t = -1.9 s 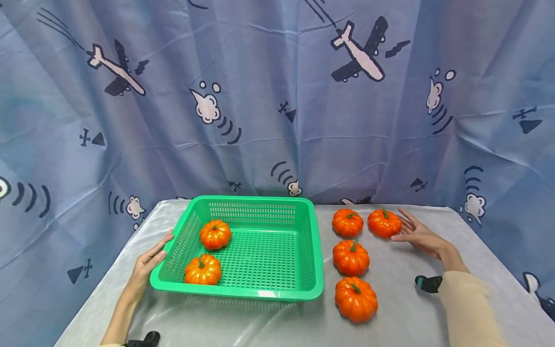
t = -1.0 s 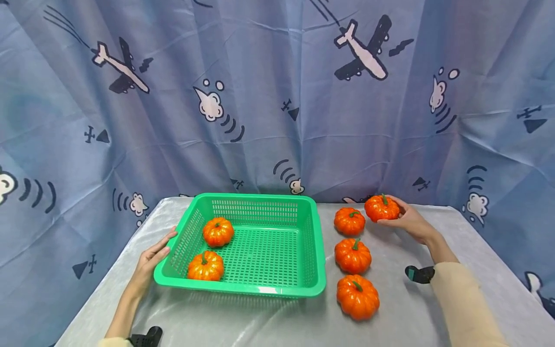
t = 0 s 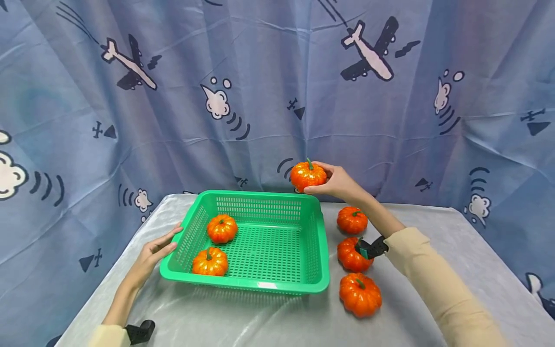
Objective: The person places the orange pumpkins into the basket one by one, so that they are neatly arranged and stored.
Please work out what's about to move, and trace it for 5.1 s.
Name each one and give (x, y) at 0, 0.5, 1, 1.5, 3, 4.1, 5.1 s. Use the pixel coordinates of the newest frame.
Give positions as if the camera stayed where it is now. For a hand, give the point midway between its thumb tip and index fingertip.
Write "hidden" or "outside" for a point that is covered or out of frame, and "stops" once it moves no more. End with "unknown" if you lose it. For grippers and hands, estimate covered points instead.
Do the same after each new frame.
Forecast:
orange pumpkin: (308, 176) (267, 180) (251, 203) (254, 218) (254, 229) stops
right hand: (316, 177) (275, 181) (258, 203) (263, 218) (266, 213) (402, 291) (358, 291)

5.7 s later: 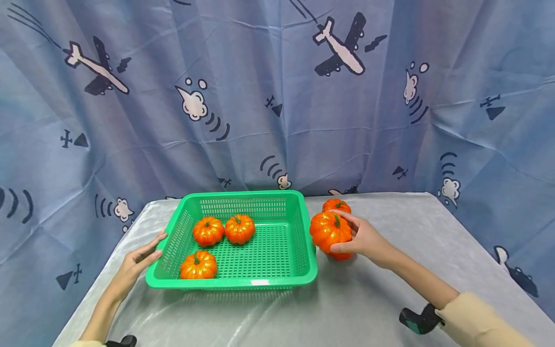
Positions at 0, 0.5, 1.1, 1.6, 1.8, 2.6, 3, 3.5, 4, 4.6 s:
orange pumpkin: (330, 231) (290, 234) (258, 248) (249, 261) (247, 263) (241, 265) (236, 266) stops
right hand: (339, 228) (295, 231) (265, 246) (257, 262) (256, 263) (256, 262) (258, 263) (257, 259) (315, 229) (379, 245)

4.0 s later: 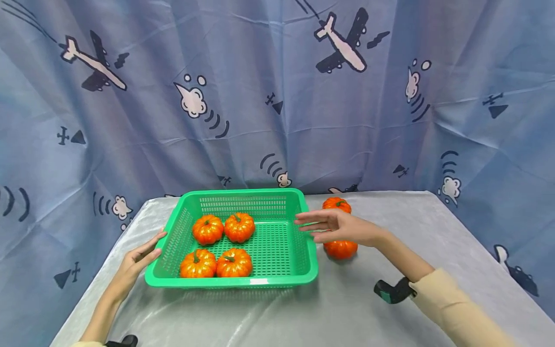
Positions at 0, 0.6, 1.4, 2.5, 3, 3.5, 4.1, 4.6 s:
orange pumpkin: (340, 245) (340, 245) (341, 242) (331, 221) (330, 203) (312, 193) (279, 197) (270, 211)
right hand: (315, 228) (379, 244) (358, 237) (336, 218) (334, 201) (318, 190) (286, 195) (278, 209)

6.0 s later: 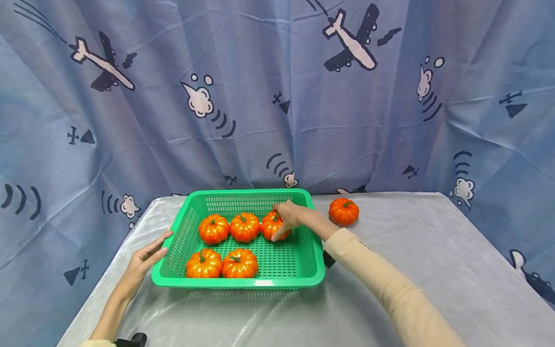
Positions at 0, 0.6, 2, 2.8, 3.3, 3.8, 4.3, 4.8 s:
orange pumpkin: (343, 212) (343, 212) (343, 212) (342, 211) (340, 189) (319, 185) (283, 223) (278, 243)
right hand: (281, 224) (288, 225) (393, 220) (345, 210) (343, 191) (323, 187) (291, 221) (284, 241)

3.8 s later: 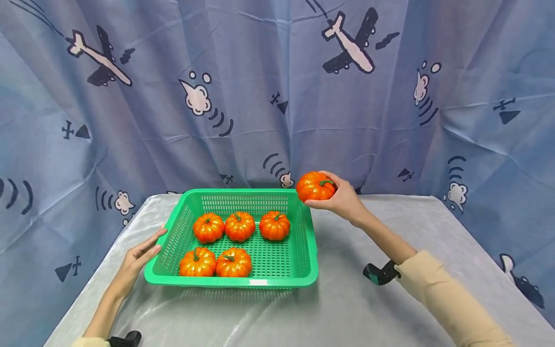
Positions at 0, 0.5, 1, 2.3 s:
orange pumpkin: (316, 188) (280, 223) (274, 243) (272, 262)
right hand: (319, 188) (286, 221) (279, 241) (280, 265)

